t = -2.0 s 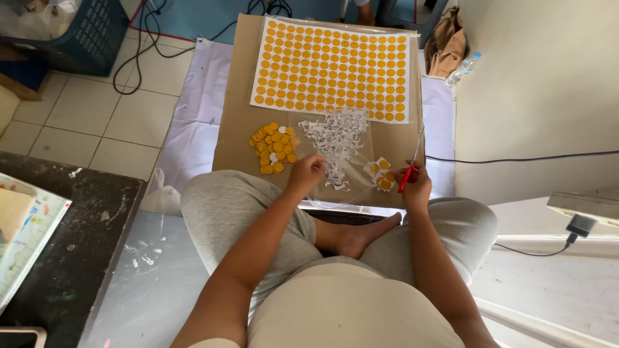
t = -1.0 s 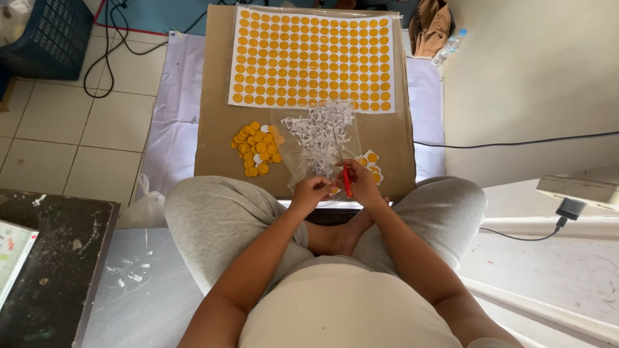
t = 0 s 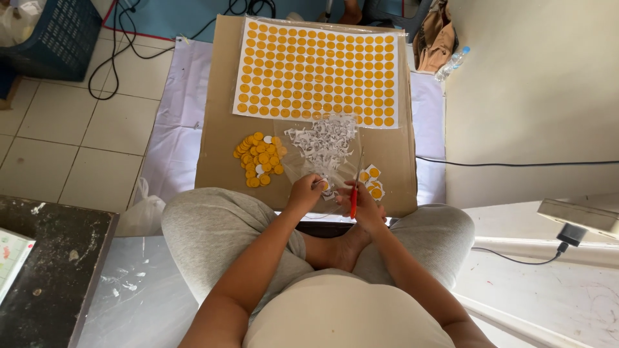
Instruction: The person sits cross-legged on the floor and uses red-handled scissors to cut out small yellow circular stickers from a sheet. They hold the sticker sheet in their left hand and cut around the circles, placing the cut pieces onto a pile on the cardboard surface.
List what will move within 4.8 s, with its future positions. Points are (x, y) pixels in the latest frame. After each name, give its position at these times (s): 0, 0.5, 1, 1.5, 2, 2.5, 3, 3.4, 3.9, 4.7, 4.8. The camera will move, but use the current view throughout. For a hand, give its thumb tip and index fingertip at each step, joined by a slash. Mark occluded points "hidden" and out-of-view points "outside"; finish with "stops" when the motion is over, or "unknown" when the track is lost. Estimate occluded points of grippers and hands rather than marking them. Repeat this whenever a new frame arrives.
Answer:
red-handled scissors: (355, 188) (356, 186) (354, 205) (338, 209) (345, 202) (346, 204) (342, 206) (344, 204) stops
yellow circle sticker on white backing: (323, 185) (325, 186) (322, 182) (319, 177) (322, 179) (325, 178) (329, 179) (330, 180) (333, 184) stops
left hand: (324, 184)/(323, 183) (324, 183)/(324, 183) (321, 182)/(321, 176) (319, 180)/(317, 169) (319, 181)/(321, 170) (320, 181)/(321, 172) (323, 182)/(325, 171) (326, 183)/(326, 176) (332, 185)/(329, 175) stops
right hand: (337, 197)/(345, 183) (339, 199)/(350, 178) (339, 211)/(342, 205) (328, 222)/(329, 212) (333, 212)/(334, 204) (337, 214)/(335, 205) (334, 218)/(331, 207) (336, 217)/(332, 207) (338, 219)/(332, 206) stops

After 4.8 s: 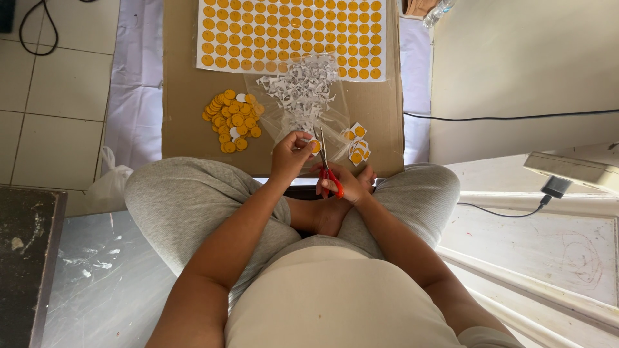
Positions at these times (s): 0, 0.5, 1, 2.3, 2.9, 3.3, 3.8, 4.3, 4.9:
left hand: (313, 144)/(310, 138) (315, 144)/(312, 138) (316, 144)/(314, 138) (319, 145)/(316, 138) (322, 149)/(316, 140) (325, 152)/(318, 142) (316, 143)/(315, 136) stops

